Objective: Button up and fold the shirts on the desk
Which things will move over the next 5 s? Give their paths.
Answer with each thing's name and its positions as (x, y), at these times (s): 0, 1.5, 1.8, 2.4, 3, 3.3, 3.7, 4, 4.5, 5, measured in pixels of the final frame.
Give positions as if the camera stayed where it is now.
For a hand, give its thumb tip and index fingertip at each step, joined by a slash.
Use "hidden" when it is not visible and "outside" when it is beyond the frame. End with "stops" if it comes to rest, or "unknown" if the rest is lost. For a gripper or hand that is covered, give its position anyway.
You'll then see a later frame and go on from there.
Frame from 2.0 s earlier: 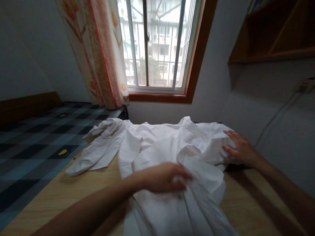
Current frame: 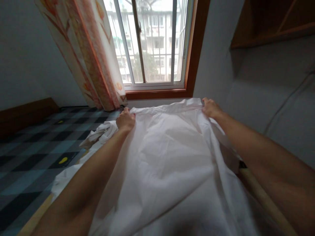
white button-up shirt: (172, 167) (176, 196) (175, 192) (180, 184) (178, 182) (180, 182) (184, 183) stops
left hand: (134, 113)/(129, 110) outside outside (168, 172)/(170, 155) (155, 167)/(152, 163) (155, 166)/(153, 171) (165, 190)/(162, 190) (162, 176)/(167, 172) (169, 204)/(176, 186) (153, 166)/(152, 169)
right hand: (201, 108)/(202, 102) outside outside (202, 166)/(199, 153) (176, 146)/(174, 141) (184, 148)/(186, 136) (191, 147)/(195, 135) stops

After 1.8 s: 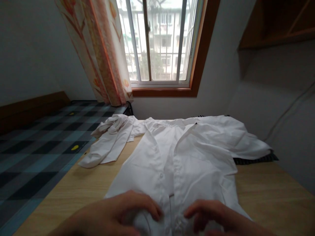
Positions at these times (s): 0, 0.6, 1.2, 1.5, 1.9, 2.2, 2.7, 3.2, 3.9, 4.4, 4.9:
white button-up shirt: (175, 174) (179, 171) (177, 171) (180, 171) (183, 171) (184, 172) (186, 172) (184, 173) (180, 173) (174, 169) (172, 170)
left hand: outside/(162, 219) (169, 160)/(172, 146) (157, 156)/(155, 152) (157, 155)/(155, 159) (166, 173)/(163, 174) (164, 159)/(168, 159) (169, 183)/(176, 171) (156, 155)/(154, 157) (148, 159)/(147, 160) (107, 106)/(111, 99) (97, 135)/(97, 134)
right hand: outside/(187, 217) (200, 157)/(199, 146) (177, 140)/(176, 135) (185, 142)/(187, 131) (192, 141)/(196, 132) (191, 141)/(196, 132) (192, 140)/(198, 132) (190, 140)/(197, 132) (192, 140)/(198, 132) (185, 140)/(189, 130) (178, 144)/(181, 131)

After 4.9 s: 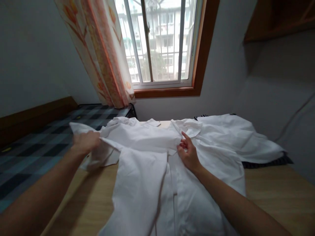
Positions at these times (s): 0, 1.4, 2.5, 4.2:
white button-up shirt: (172, 174) (176, 161) (174, 159) (175, 162)
left hand: (98, 138)/(98, 137) (140, 110)/(140, 113) (143, 114)/(143, 109) (164, 117)/(162, 116)
right hand: (178, 146)/(181, 132) (207, 109)/(207, 106) (213, 111)/(214, 108) (179, 115)/(182, 114)

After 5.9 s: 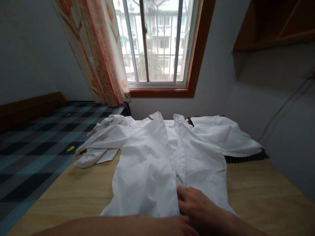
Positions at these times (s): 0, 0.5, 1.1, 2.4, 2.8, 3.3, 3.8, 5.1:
white button-up shirt: (172, 169) (171, 170) (171, 167) (171, 163) (172, 163) (171, 163) stops
right hand: (181, 220)/(174, 215) (194, 224)/(198, 230) (187, 148)/(184, 144) (184, 129)/(180, 128) (183, 125)/(184, 126) (185, 121)/(184, 120) (185, 123)/(186, 123) unknown

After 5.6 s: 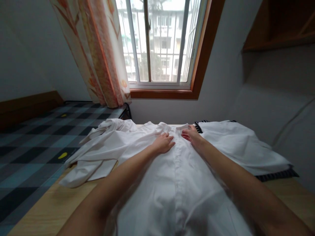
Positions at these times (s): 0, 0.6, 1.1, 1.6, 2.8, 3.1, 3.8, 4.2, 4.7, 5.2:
right hand: (183, 130)/(187, 125) (192, 146)/(189, 138) (193, 131)/(191, 124) (185, 135)/(188, 134) unknown

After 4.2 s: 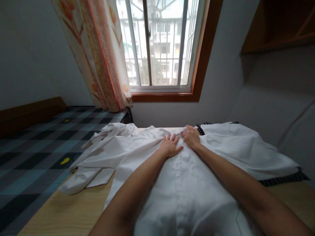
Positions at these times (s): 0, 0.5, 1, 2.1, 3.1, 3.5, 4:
left hand: (184, 148)/(179, 138) (169, 138)/(166, 131) (171, 141)/(167, 134) (169, 134)/(169, 135) (173, 131)/(172, 132) stops
right hand: (183, 131)/(186, 126) (183, 134)/(185, 128) (176, 138)/(181, 133) (177, 135)/(178, 134) (179, 129)/(177, 132) (177, 131)/(177, 132) (176, 132)/(175, 132)

